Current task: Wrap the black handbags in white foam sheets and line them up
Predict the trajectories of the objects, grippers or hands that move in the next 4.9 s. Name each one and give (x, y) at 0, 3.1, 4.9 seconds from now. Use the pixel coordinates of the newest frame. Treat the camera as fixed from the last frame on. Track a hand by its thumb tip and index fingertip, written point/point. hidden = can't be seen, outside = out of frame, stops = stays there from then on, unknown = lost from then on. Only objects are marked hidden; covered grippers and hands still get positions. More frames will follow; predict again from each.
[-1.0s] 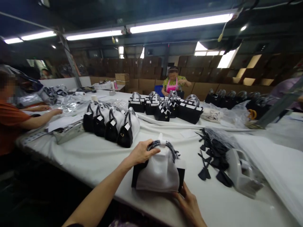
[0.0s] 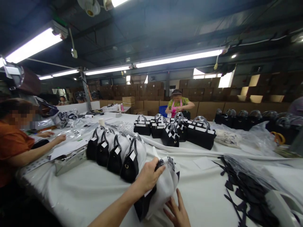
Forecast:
black handbag wrapped in white foam: (159, 189) (147, 168) (147, 168)
white foam sheet: (284, 180) (284, 180) outside
left hand: (164, 165)/(159, 168) (162, 224)/(149, 193) outside

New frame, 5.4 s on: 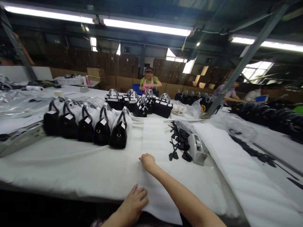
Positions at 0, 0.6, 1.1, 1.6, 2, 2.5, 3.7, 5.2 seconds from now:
white foam sheet: (159, 167) (155, 178) (159, 162) (148, 172) (141, 151) stops
black handbag with white paper strips: (140, 108) (140, 108) (140, 108) (140, 108) (140, 108) (140, 108) (140, 108) (147, 106)
left hand: (140, 207)/(148, 202) (144, 210)/(147, 205) (145, 214)/(145, 212) (156, 220)/(159, 196) (143, 202)/(157, 196) (142, 212)/(152, 190) (148, 173)/(150, 165) (152, 89)/(151, 90)

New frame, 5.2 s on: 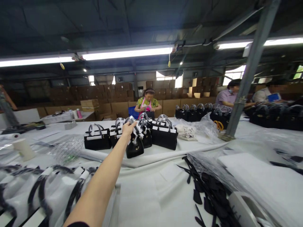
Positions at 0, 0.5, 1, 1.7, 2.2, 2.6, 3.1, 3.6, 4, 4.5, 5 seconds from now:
black handbag with white paper strips: (134, 144) outside hidden hidden outside outside outside outside outside outside outside

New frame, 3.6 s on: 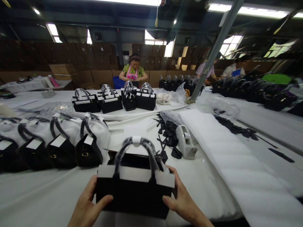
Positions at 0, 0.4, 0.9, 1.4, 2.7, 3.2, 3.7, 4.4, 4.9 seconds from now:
black handbag with white paper strips: (135, 188) (131, 189) (133, 184) (132, 184) (133, 184) (133, 185) (133, 183) (134, 181) (133, 200)
left hand: (111, 192)/(107, 177) (95, 190)/(97, 179) (113, 167)/(108, 155) (112, 159)/(111, 151) (115, 160)/(114, 156) (116, 158)/(115, 155) (116, 156)/(117, 154) (115, 184)/(111, 167) (117, 174)/(119, 171)
right hand: (162, 195)/(161, 167) (163, 196)/(159, 166) (155, 163)/(152, 152) (154, 162)/(150, 152) (157, 170)/(152, 157) (155, 167)/(151, 152) (155, 156)/(152, 158) (151, 185)/(155, 162) (153, 177)/(154, 183)

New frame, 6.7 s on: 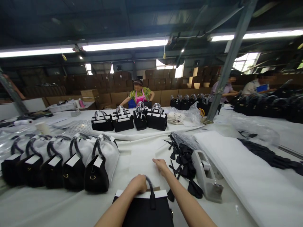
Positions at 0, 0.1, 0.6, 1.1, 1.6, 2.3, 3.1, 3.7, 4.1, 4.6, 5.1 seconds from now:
white foam sheet: (142, 167) (142, 163) (139, 173) (136, 174) (144, 183) (142, 185) (141, 186) (145, 185) (145, 182) (137, 180) (141, 178)
black handbag with white paper strips: (144, 209) (144, 208) (144, 220) (141, 224) (141, 220) outside outside outside outside outside outside
left hand: (149, 187)/(146, 184) (148, 187)/(145, 184) (147, 184)/(143, 185) (142, 182)/(143, 184) (142, 185)/(141, 185) (146, 188)/(144, 185) (139, 186)/(142, 182) (140, 178)/(140, 181) (144, 168)/(142, 169) outside/(142, 209) outside

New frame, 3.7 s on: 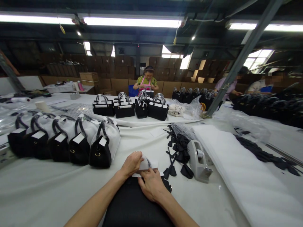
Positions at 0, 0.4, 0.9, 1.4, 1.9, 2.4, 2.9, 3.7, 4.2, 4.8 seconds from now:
white foam sheet: (146, 165) (148, 162) (139, 160) (141, 160) (130, 162) (129, 186) (136, 184) (138, 188) stops
black handbag with white paper strips: (137, 202) (138, 204) (142, 209) (140, 205) (136, 205) stops
left hand: (142, 158)/(142, 161) (148, 150)/(146, 151) (145, 206)/(145, 181) outside/(148, 198) outside/(149, 196) outside/(149, 198) outside/(143, 208) outside/(141, 203) (136, 226)/(140, 193) (147, 223)/(165, 226)
right hand: (139, 177)/(139, 177) (140, 176)/(141, 180) (142, 168)/(139, 168) (133, 174)/(134, 172) (134, 165)/(133, 160) (140, 185)/(135, 181) (150, 203)/(140, 194) (147, 210)/(141, 204) outside outside

